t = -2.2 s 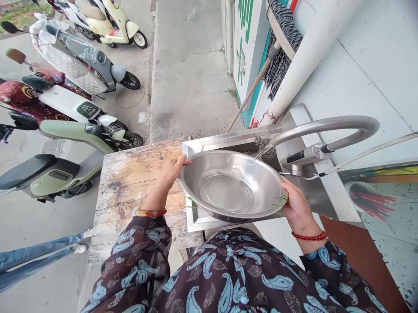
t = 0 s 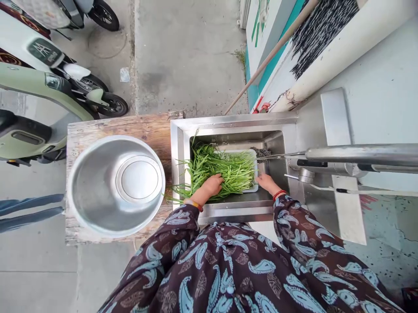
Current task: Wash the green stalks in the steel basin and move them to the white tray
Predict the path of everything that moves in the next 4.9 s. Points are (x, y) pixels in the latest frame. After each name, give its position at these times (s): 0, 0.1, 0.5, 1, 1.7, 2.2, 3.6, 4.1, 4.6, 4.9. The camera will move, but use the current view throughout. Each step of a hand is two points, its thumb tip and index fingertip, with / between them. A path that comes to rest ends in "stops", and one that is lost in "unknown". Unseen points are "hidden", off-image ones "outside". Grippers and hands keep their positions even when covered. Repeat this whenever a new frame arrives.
white rectangular plastic tray: (225, 172) (224, 173) (225, 174) (226, 169) (229, 168) (235, 168) (60, 245) (59, 237) (52, 239) (44, 252)
bunch of green stalks: (216, 172) (216, 172) (220, 177) (224, 173) (224, 173) (227, 172) (29, 251) (39, 242) (11, 228) (90, 196)
left hand: (220, 185)/(224, 180) (222, 179)/(225, 176) (211, 155)/(215, 149) (208, 153)/(210, 150) (213, 151)/(217, 147) (218, 145)/(221, 145) (21, 201)/(38, 193) (31, 200)/(61, 187) unknown
right hand: (255, 179)/(257, 176) (254, 181)/(255, 180) (254, 186)/(254, 186) unknown

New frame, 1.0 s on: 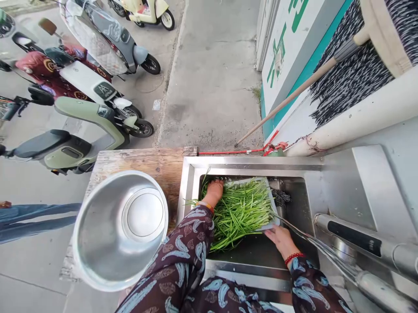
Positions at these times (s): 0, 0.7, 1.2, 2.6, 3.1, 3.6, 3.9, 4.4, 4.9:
white rectangular plastic tray: (238, 209) (242, 210) (249, 216) (37, 306) (44, 289) (33, 301) outside (58, 296) (52, 292)
bunch of green stalks: (235, 213) (234, 215) (236, 217) (64, 265) (69, 262) (66, 241) (127, 214) (133, 207) (122, 206)
left hand: (219, 188)/(222, 184) (225, 186)/(230, 182) (231, 186)/(234, 184) (37, 234)/(55, 225) (47, 232)/(76, 217) unknown

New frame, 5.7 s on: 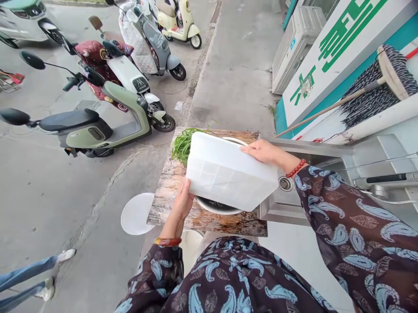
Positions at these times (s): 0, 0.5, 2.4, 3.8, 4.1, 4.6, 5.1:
white rectangular plastic tray: (232, 172) (296, 129) (294, 185) stops
bunch of green stalks: (184, 146) (184, 146) (184, 146) (213, 183) (214, 185) (218, 177) (215, 178)
left hand: (189, 178)/(192, 169) (220, 194)/(199, 170) (243, 197)/(231, 191) (221, 181)/(222, 172) (228, 171)/(228, 156) (234, 157)/(229, 153) (231, 178)/(234, 164)
right hand: (238, 147)/(254, 156) (329, 116)/(320, 133) (288, 180)/(285, 182) (261, 179)/(263, 165) (256, 179)/(261, 165) (256, 175)/(262, 164) (256, 175)/(261, 164)

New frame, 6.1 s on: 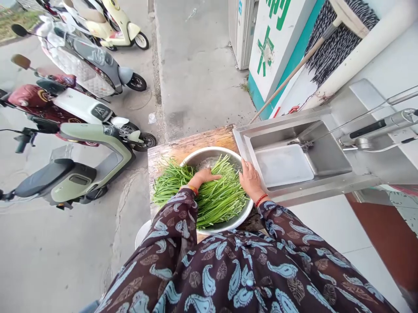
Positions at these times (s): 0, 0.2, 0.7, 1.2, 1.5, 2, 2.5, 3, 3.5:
bunch of green stalks: (204, 193) (202, 194) (203, 195) (202, 204) (201, 202) (202, 199) (200, 197) (203, 197) (198, 193)
left hand: (219, 178)/(211, 172) (215, 172)/(212, 170) (218, 177)/(213, 167) (202, 180)/(203, 169) (207, 182)/(209, 178) (209, 179)/(206, 172) (218, 202)/(208, 176) (208, 179)/(206, 167) (216, 183)/(206, 163)
right hand: (241, 173)/(241, 159) (241, 173)/(239, 159) (242, 172)/(239, 159) (210, 169)/(209, 165) (217, 175)/(218, 174) (210, 173)/(212, 168) (225, 193)/(215, 179) (232, 176)/(226, 173) (219, 201)/(220, 194)

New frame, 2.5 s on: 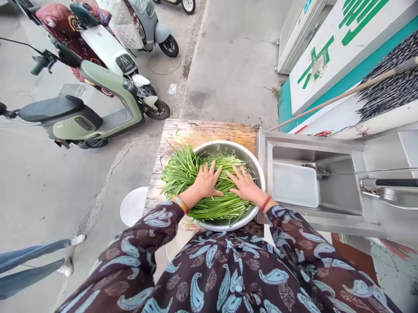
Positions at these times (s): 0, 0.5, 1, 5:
left hand: (222, 195)/(220, 166) (221, 169)/(221, 157) (225, 177)/(221, 153) (231, 187)/(224, 158)
right hand: (232, 189)/(226, 172) (248, 176)/(241, 170) (225, 195)/(227, 189) (248, 179)/(247, 174)

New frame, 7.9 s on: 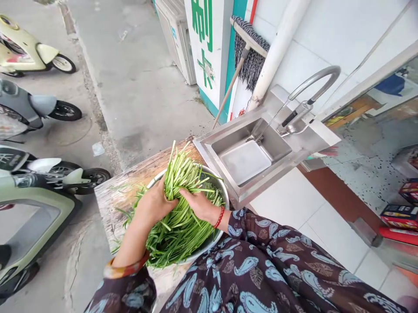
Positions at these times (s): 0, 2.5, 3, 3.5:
bunch of green stalks: (173, 209) (172, 208) (174, 204) (177, 200)
left hand: (176, 196)/(171, 175) (186, 193)/(177, 187) unknown
right hand: (179, 189)/(175, 180) (275, 139)/(271, 138) (274, 139)/(269, 141) (283, 136)/(279, 140)

